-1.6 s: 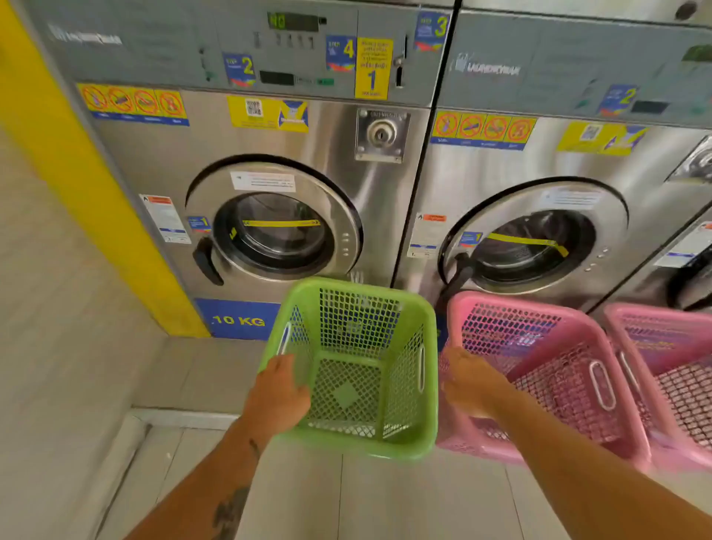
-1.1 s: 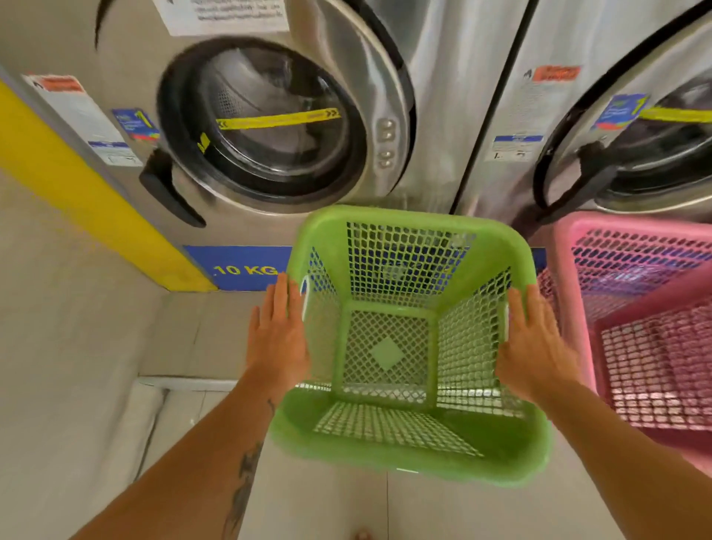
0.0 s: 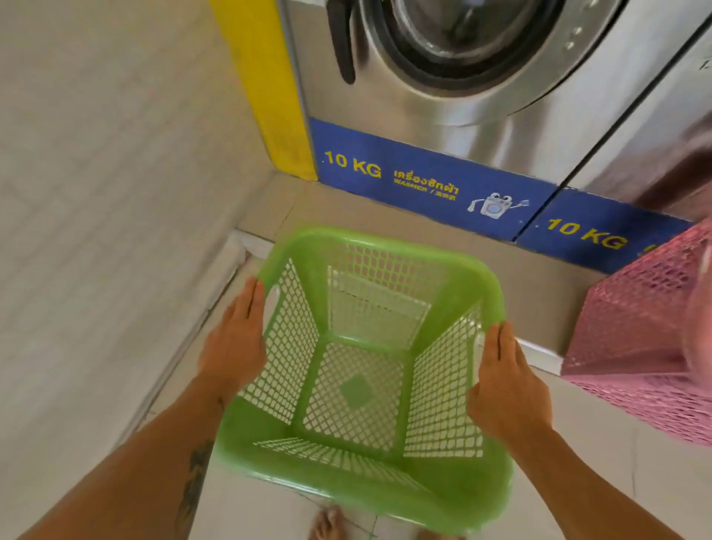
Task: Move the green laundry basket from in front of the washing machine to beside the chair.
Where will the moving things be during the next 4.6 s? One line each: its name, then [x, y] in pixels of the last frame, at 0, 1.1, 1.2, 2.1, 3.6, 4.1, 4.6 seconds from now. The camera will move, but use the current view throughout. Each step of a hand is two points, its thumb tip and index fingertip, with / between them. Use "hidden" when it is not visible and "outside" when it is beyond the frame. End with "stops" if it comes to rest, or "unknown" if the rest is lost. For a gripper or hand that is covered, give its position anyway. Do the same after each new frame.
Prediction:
green laundry basket: [365, 376] [303, 353] stops
pink laundry basket: [651, 334] [651, 334] [651, 334] outside [704, 520] [610, 501] outside
left hand: [253, 337]/[256, 282] [456, 358]/[460, 316] [541, 354]/[544, 313] outside [576, 448]/[594, 378] [497, 450]/[509, 390] [691, 515]/[680, 463]
right hand: [482, 386]/[500, 325] [688, 464]/[691, 397] outside outside outside outside outside

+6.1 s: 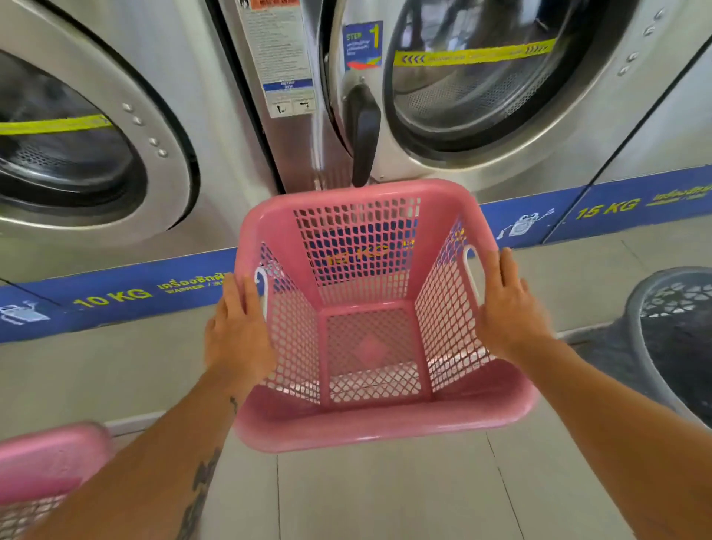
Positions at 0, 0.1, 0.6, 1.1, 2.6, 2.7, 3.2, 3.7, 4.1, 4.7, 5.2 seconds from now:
pink laundry basket: [376, 317] [378, 314] [339, 407] [303, 519] outside outside outside outside outside hidden hidden
left hand: [265, 338]/[242, 278] [262, 340]/[243, 280] [174, 468]/[177, 391] outside/[118, 496] unknown
right hand: [488, 318]/[494, 249] [489, 321]/[495, 252] [477, 435]/[462, 355] [412, 513]/[391, 432] unknown

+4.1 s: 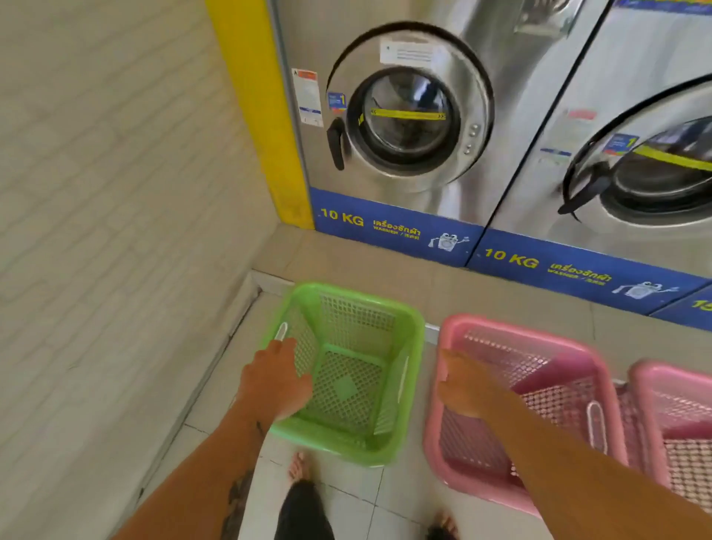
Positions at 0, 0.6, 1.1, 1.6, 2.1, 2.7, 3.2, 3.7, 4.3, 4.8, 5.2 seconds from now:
green laundry basket: [345, 371] [342, 375] [322, 369] [255, 366] outside hidden hidden hidden hidden hidden hidden
left hand: [308, 371]/[293, 338] [271, 352]/[284, 314] [245, 333]/[255, 299] [110, 372]/[109, 316] outside unknown
right hand: [445, 387]/[445, 363] [396, 383]/[408, 347] [393, 346]/[395, 306] [341, 305]/[335, 257] [329, 521]/[268, 426] unknown

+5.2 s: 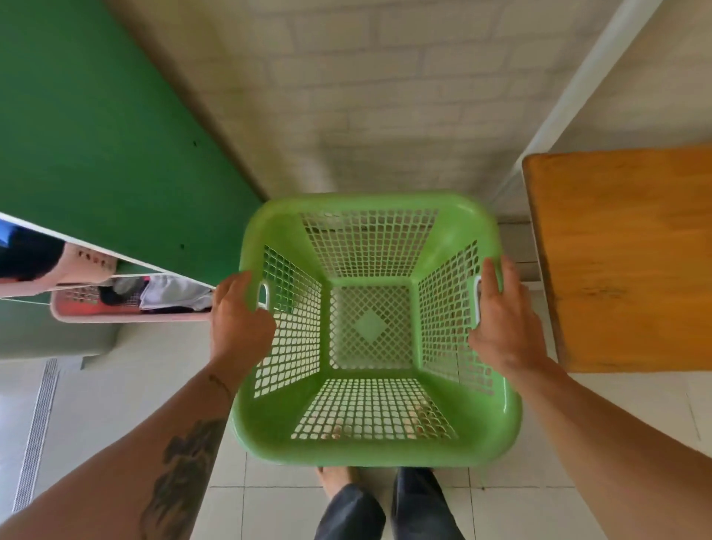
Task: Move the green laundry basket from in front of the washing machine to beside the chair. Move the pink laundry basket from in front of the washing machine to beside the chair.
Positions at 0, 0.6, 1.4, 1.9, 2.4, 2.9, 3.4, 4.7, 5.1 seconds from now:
green laundry basket: [373, 331] [388, 326] stops
left hand: [249, 319]/[255, 277] [263, 300]/[275, 253] unknown
right hand: [471, 337]/[488, 262] [493, 322]/[509, 274] unknown

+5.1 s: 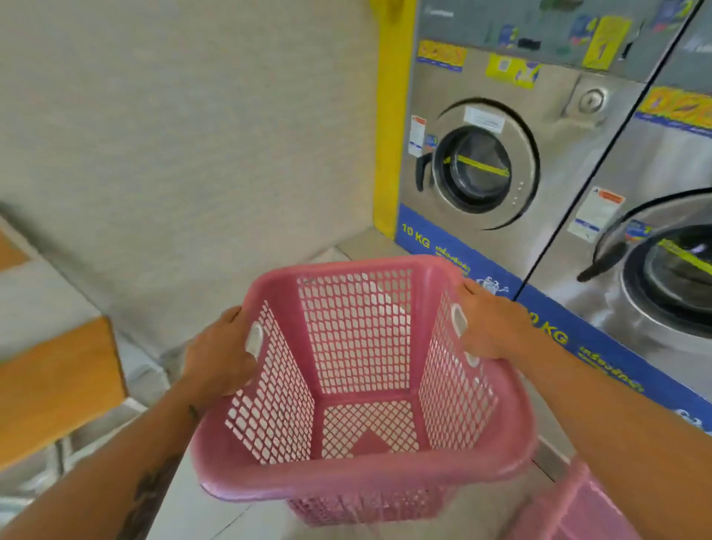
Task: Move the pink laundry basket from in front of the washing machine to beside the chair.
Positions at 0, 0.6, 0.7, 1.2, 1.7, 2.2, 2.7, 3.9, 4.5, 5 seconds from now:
pink laundry basket: [365, 384] outside outside hidden hidden hidden outside outside stops
left hand: [239, 361]/[250, 303] outside unknown
right hand: [460, 334]/[453, 293] outside outside outside outside outside outside outside outside outside

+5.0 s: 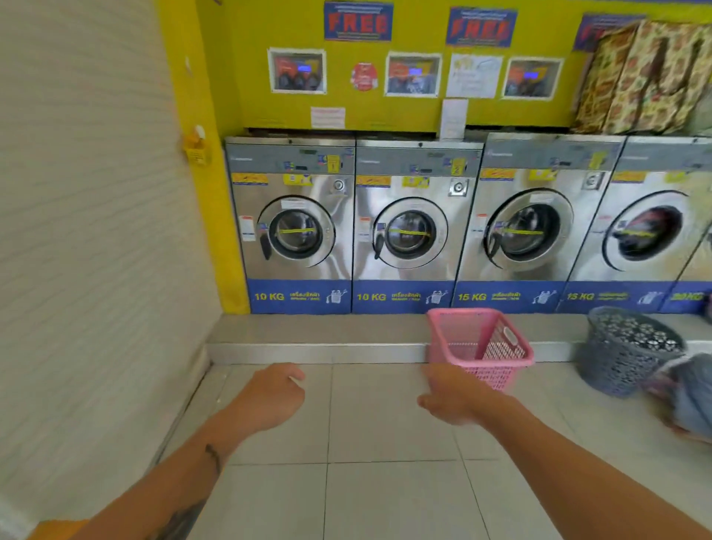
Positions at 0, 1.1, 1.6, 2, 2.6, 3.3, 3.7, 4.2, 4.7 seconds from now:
pink laundry basket: [478, 347] [478, 347] [478, 347] [478, 350] [471, 314] [456, 300] [465, 388] outside hidden
left hand: [300, 382]/[314, 374] [468, 270]/[466, 268] [459, 301]/[456, 296] [453, 339]/[440, 319] [434, 301]/[428, 281] [444, 294]/[419, 272] [510, 433]/[464, 399] outside unknown
right hand: [421, 393]/[426, 374] [532, 274]/[532, 272] [514, 304]/[513, 296] [511, 337]/[505, 323] [504, 293]/[495, 276] [458, 257]/[439, 241] [438, 309]/[407, 295] [391, 461]/[343, 460] unknown

